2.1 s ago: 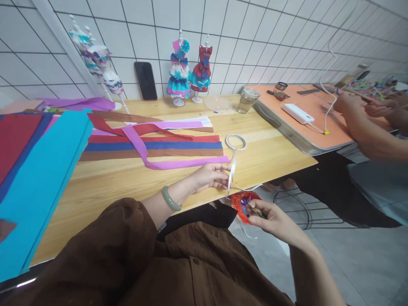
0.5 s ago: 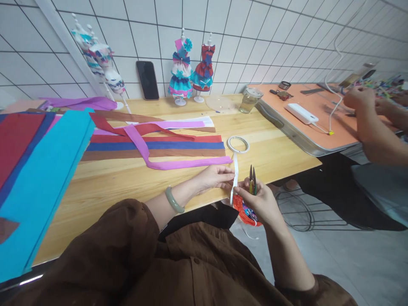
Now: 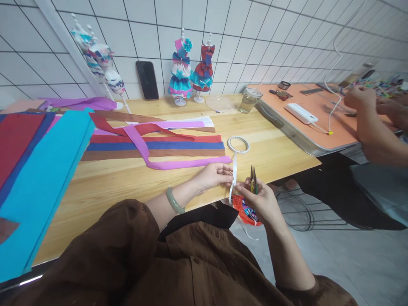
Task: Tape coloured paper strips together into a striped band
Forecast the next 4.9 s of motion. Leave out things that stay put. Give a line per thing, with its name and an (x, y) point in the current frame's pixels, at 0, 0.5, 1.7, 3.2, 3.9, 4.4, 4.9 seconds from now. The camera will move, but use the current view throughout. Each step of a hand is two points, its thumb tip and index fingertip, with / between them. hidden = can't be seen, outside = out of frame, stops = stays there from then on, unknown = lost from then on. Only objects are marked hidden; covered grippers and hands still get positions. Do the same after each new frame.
thread snips: (253, 180) (259, 179) (257, 197) (261, 189) (252, 181) (253, 181) (259, 180)
left hand: (236, 180)/(235, 174) (234, 177)/(234, 170) (233, 177)/(233, 170) (235, 177)/(233, 169) (234, 176)/(233, 171) (235, 170)/(231, 173) (234, 170)/(231, 172)
right hand: (238, 186)/(246, 185) (245, 183)/(246, 174) (259, 192)/(248, 192) (245, 189)/(250, 191) (234, 187)/(243, 184) (237, 186)/(242, 179) (244, 183)/(244, 176)

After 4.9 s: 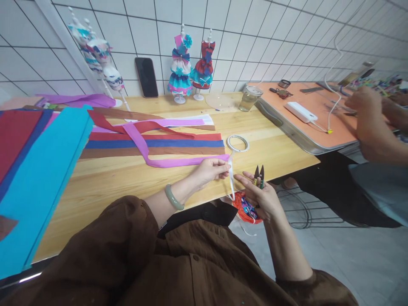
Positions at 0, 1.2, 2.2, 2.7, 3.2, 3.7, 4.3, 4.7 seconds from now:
thread snips: (259, 178) (237, 189) (236, 180) stops
white tape strip: (231, 177) (233, 172) (232, 171) stops
right hand: (244, 181)/(244, 174) (241, 184)/(241, 202) (239, 180)/(236, 197) (239, 181)/(234, 193) (239, 181)/(233, 193) (239, 181)/(233, 193) (239, 179)/(236, 194) (238, 180)/(239, 196)

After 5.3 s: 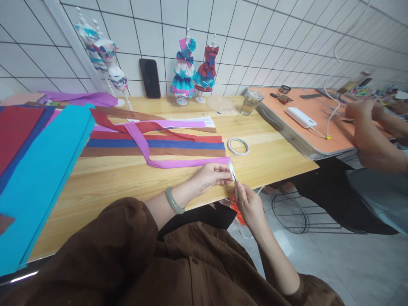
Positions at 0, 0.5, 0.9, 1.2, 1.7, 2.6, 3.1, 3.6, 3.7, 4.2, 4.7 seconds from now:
thread snips: (235, 182) (235, 184) (237, 189) (267, 191) (252, 171) (260, 175) (253, 168) (247, 161) (247, 161) (256, 143) (206, 134)
white tape strip: (232, 172) (231, 172) (230, 175) (229, 175) (235, 178) (239, 180) (235, 171) (231, 166) (231, 167) (236, 171) (236, 175)
left hand: (233, 176)/(233, 174) (234, 176)/(233, 173) (230, 170)/(228, 167) (229, 168)/(228, 164) (235, 180)/(235, 176) (240, 172)/(241, 177) (236, 158)/(240, 157) (234, 164)/(235, 149) (234, 165)/(235, 149) (237, 172)/(242, 158) (236, 176)/(242, 171)
right hand: (238, 183)/(238, 199) (238, 185)/(237, 202) (241, 191)/(238, 207) (269, 188)/(258, 195) (238, 176)/(245, 178) (244, 181)/(251, 181) (239, 172)/(244, 173) (236, 166)/(239, 167) (236, 165)/(240, 165) (241, 150)/(245, 151) (206, 144)/(205, 140)

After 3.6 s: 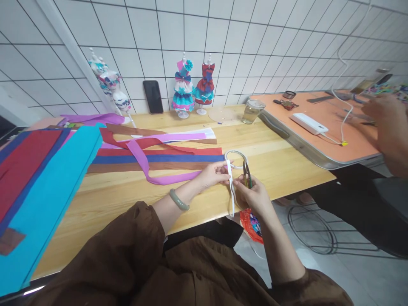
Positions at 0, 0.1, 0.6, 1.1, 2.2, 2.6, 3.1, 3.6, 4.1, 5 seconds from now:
thread snips: (247, 175) (247, 175) (256, 156) (205, 146) (192, 134) (186, 172) (187, 144) (217, 167) (253, 196) (241, 196)
white tape strip: (231, 181) (231, 181) (236, 186) (236, 190) (234, 195) (234, 197) (234, 191) (238, 186) (235, 186) (234, 181)
red, blue and brown striped paper band: (155, 158) (155, 158) (155, 158) (153, 159) (138, 160) (133, 161) stops
left hand: (234, 178)/(235, 162) (234, 179)/(235, 162) (237, 187)/(242, 172) (237, 191)/(242, 186) (234, 191)/(239, 188) (236, 190)/(233, 191) (234, 190)/(239, 186) (236, 182)/(242, 168) (234, 180)/(237, 169) (234, 181)/(234, 166)
right hand: (235, 181)/(239, 181) (235, 180)/(240, 179) (241, 164)/(245, 164) (206, 156)/(204, 153) (190, 150)/(192, 144) (193, 180)/(187, 177) (186, 152)/(185, 150) unknown

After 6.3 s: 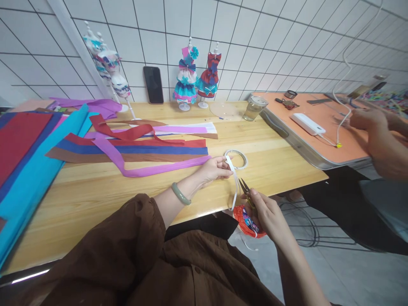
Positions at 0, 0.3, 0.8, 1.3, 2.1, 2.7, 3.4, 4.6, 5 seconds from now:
thread snips: (246, 190) (243, 189) (242, 188) (241, 187) (239, 183) (236, 176) (237, 176) (236, 178) (237, 179)
right hand: (251, 189)/(245, 204) (245, 188)/(242, 201) (245, 187)/(243, 201) (244, 186)/(243, 202) (243, 182)/(240, 189) (239, 177)/(237, 182) stops

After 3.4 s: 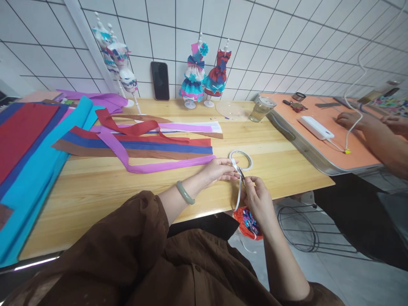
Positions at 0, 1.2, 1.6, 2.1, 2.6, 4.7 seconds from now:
left hand: (237, 171)/(241, 164) (236, 170)/(236, 153) stops

